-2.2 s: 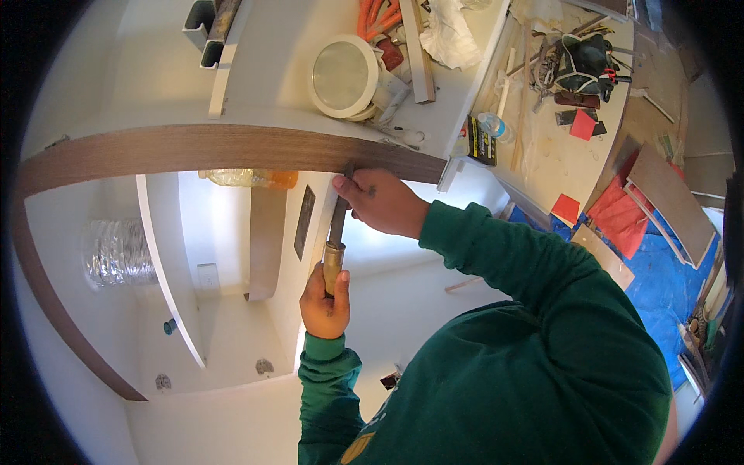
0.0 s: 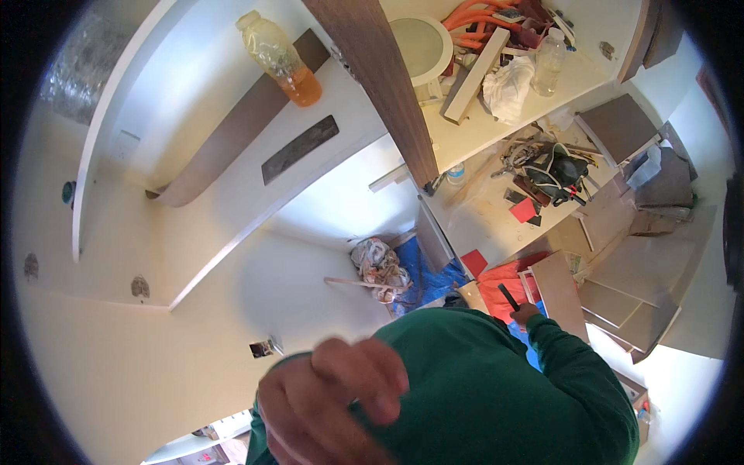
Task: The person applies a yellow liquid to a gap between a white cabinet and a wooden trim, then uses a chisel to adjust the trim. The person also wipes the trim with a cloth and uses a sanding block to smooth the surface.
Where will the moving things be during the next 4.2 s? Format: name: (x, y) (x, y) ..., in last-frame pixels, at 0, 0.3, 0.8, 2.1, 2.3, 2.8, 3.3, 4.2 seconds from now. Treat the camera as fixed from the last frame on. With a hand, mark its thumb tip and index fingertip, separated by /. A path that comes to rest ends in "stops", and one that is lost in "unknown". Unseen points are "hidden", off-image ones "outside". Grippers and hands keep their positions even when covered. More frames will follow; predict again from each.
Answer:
wooden-handled chisel knife: (513, 302) (505, 289) (505, 289) (194, 237) (197, 229) (202, 221) (203, 211) (207, 203)
dark MaxSell sanding block: (300, 149) (300, 149) (300, 149) (287, 152) (293, 157) (299, 142) (432, 182) (479, 165)
left hand: outside/(359, 461) outside outside (198, 265)/(189, 254) (196, 257)/(189, 245) (199, 249)/(191, 236) (195, 237)/(189, 223) (198, 218)/(186, 204)
right hand: (510, 314)/(515, 318) (502, 299)/(508, 307) (503, 301)/(509, 307) (311, 171)/(290, 137) (322, 175)/(299, 146) (323, 142)/(314, 132) (447, 178)/(435, 176) (486, 180)/(465, 155)

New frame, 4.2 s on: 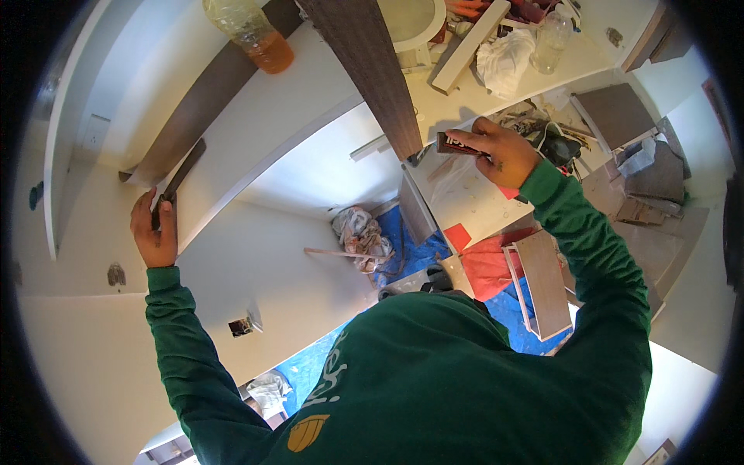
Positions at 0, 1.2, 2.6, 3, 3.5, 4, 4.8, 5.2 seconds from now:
dark MaxSell sanding block: (467, 144) (446, 138) (454, 131) (455, 131) (454, 133) (448, 130) (445, 136) (448, 137)
left hand: (165, 203)/(153, 189) (158, 206)/(148, 194) (155, 213)/(145, 199) (154, 215)/(142, 200) (154, 216)/(141, 199) (154, 210)/(144, 195) stops
right hand: (474, 161)/(452, 133) (453, 153)/(430, 136) (440, 164)/(424, 137) (439, 165)/(422, 137) (436, 164)/(421, 137) (442, 151)/(422, 129) (451, 154)/(429, 135) (448, 158)/(430, 136)

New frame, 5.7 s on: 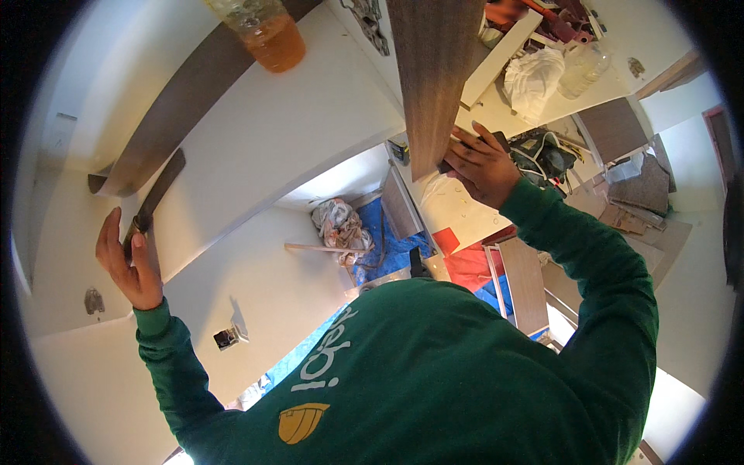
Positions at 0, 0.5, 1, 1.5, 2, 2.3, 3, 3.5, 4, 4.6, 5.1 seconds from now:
dark MaxSell sanding block: (467, 153) (463, 146) (469, 142) (486, 161) (466, 164) (468, 165) (466, 163) (465, 165) (465, 165) (464, 163) (491, 159)
right hand: (453, 175)/(442, 149) (464, 162)/(449, 136) (483, 157)/(460, 133) (499, 176)/(478, 154) (474, 179)/(457, 155) (474, 179)/(457, 156) (468, 180)/(453, 152) (467, 184)/(455, 156) (465, 183)/(452, 153) (463, 181)/(449, 152) (490, 182)/(482, 153)

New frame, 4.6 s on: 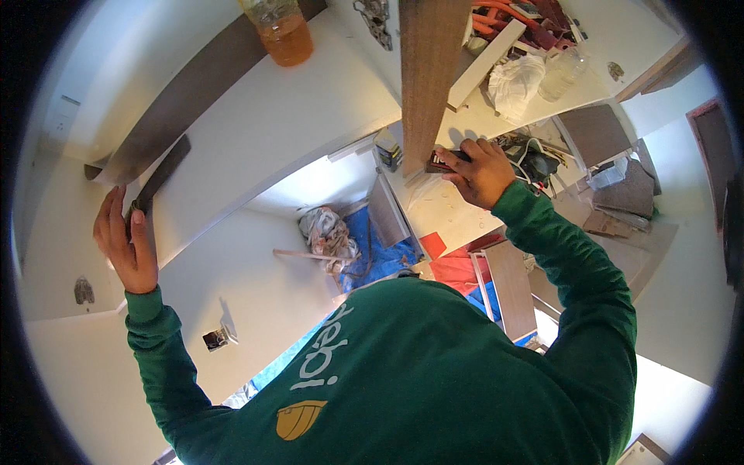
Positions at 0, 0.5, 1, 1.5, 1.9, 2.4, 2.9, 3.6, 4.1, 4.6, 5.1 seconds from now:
dark MaxSell sanding block: (451, 162) (476, 157) hidden hidden hidden hidden hidden (466, 266) (451, 245) (365, 151) (346, 132)
left hand: (133, 213)/(121, 187) (134, 207)/(121, 185) (274, 243)/(271, 238) (410, 168)/(403, 165) (398, 174)/(397, 169) (410, 165)/(403, 162) (409, 162)/(402, 158) (404, 113)/(394, 98) (367, 114)/(353, 116) (362, 226)/(365, 162) (312, 176)/(340, 121)
right hand: (450, 179)/(437, 151) (476, 179)/(468, 151) (471, 298)/(476, 297) (488, 293)/(492, 294) (485, 299)/(491, 300) (484, 296)/(490, 296) (483, 294)/(489, 294) (461, 259)/(466, 267) (453, 228)/(447, 227) (385, 145)/(367, 155) (363, 122)/(338, 139)

